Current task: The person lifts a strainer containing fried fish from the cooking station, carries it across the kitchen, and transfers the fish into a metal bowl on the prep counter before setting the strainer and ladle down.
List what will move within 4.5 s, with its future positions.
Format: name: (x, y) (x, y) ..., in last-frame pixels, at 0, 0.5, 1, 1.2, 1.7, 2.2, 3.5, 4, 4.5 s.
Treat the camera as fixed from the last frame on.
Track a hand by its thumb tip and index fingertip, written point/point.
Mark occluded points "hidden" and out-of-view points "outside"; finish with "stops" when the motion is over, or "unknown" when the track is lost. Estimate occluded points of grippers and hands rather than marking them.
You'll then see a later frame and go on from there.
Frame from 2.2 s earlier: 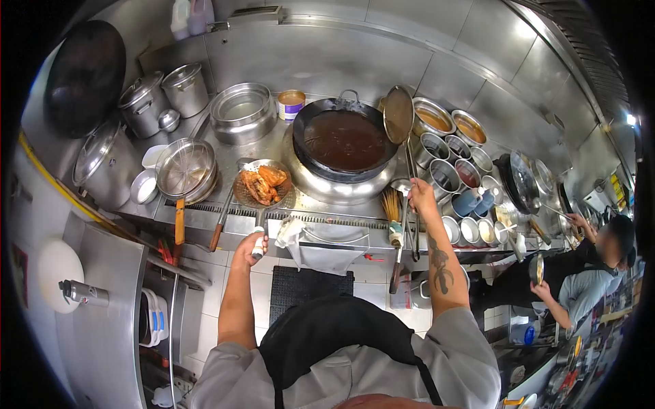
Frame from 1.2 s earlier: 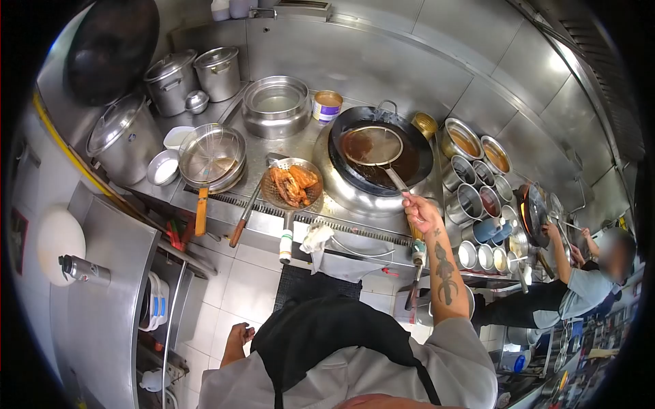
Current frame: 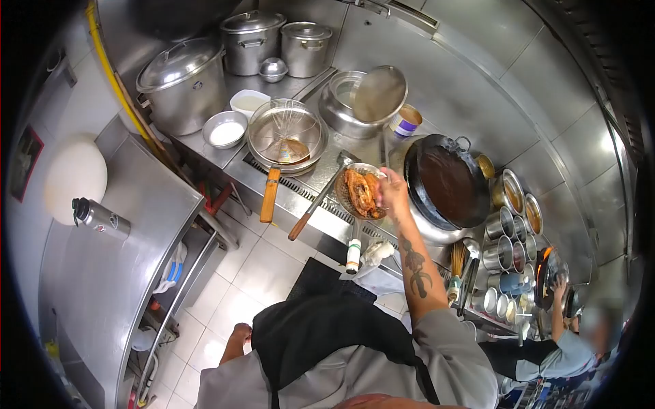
perforated metal strainer with white handle: (361, 204) (361, 204) (361, 204) (363, 202) (377, 207) (446, 349) outside (487, 404) (385, 208)
fried fish pieces: (363, 192) (363, 192) (363, 192) (365, 191) (388, 196) (466, 364) outside outside hidden
fine mesh skimmer with wire handle: (381, 104) (287, 140) stops
left hand: (251, 328)/(253, 330) (257, 306)/(253, 300) (339, 257)/(345, 261) (359, 242)/(358, 245) (360, 261)/(356, 256) (402, 388)/(411, 379) outside outside (375, 251)/(372, 250)
right hand: (381, 177)/(378, 172) (287, 212)/(286, 211) (340, 259)/(339, 248) (376, 294)/(375, 286) (385, 338)/(388, 330) outside/(378, 406) outside outside (402, 369)/(405, 365)

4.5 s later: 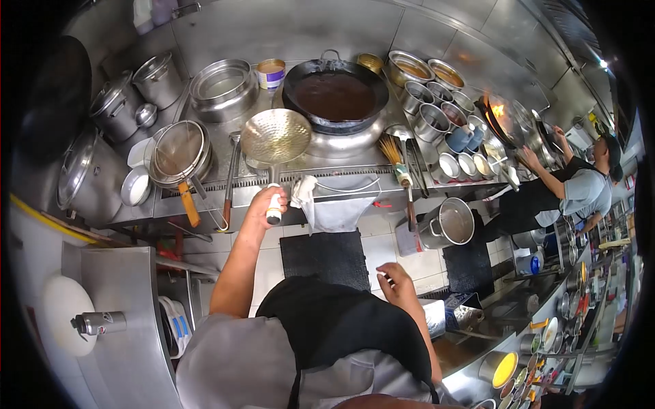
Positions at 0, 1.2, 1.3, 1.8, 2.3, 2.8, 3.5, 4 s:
perforated metal strainer with white handle: (275, 149) (267, 161) stops
long metal ladle with wooden handle: (407, 176) (421, 144) (422, 125) (288, 58) (236, 85) (243, 72) (282, 71) (247, 67)
left hand: (280, 188)/(278, 189) (268, 217)/(262, 207) (268, 217)/(262, 208) (239, 234)/(234, 234) (215, 242)/(206, 239) (238, 199)/(222, 186) (235, 207)/(230, 202) (230, 204)/(228, 203)
right hand: (381, 277)/(380, 270) (424, 200)/(426, 198) (422, 182)/(425, 181) (296, 97)/(297, 95) (240, 98)/(240, 99) (248, 65)/(242, 72) (288, 79)/(288, 80) (252, 80)/(255, 82)

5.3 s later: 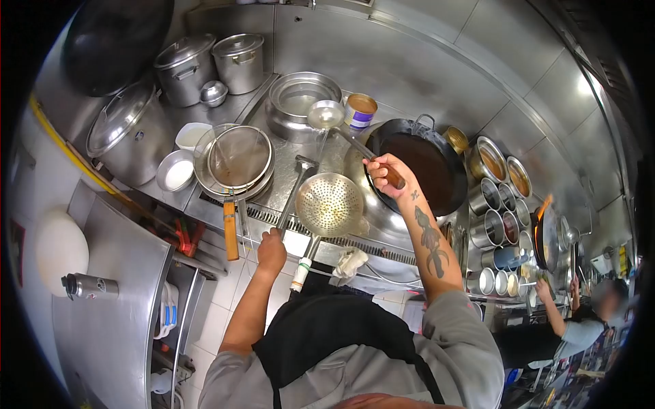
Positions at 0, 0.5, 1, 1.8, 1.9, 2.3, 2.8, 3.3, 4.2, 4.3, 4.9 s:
long metal ladle with wooden handle: (355, 144) (358, 161) (359, 160) (372, 162) (374, 168) (367, 205) (404, 262) (459, 282) (448, 268) stops
metal wok spatula with wooden handle: (289, 202) (290, 203) (288, 191) (279, 201) (281, 205) (288, 213) (287, 219) (282, 230) stops
left hand: (277, 242)/(276, 234) (276, 243)/(275, 236) (284, 222)/(286, 225) (281, 242)/(279, 241) (281, 249)/(280, 243) (282, 264)/(278, 249) (288, 274)/(276, 258) (279, 301)/(260, 292) (275, 312)/(263, 299) (270, 304)/(259, 291) (310, 308)/(310, 294)
right hand: (380, 160)/(368, 161) (381, 182)/(371, 183) (384, 181)/(374, 183) (381, 204)/(383, 200) (384, 218)/(387, 205) (389, 274)/(394, 254) (426, 328)/(432, 311) (443, 333)/(453, 324) (429, 328)/(435, 330) (407, 353)/(416, 355) (359, 408)/outside

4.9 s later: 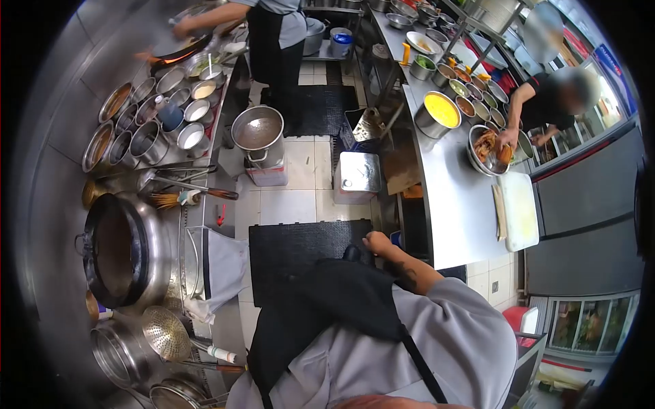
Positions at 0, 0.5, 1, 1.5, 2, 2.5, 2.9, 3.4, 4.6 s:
left hand: (261, 324)/(251, 324) (315, 270)/(302, 266) (333, 246)/(321, 241) (349, 230)/(336, 223) (363, 156)/(349, 152) (392, 154)/(378, 149) (400, 157)/(388, 150) (403, 164)/(393, 151) (399, 163)/(390, 150)
right hand: (364, 241)/(368, 242) (394, 206)/(392, 208) (417, 207)/(418, 213) (424, 213)/(421, 215) (398, 215)/(383, 199) (380, 189)/(372, 188) (377, 172)/(375, 174) (369, 175)/(374, 183) (368, 179)/(367, 184)

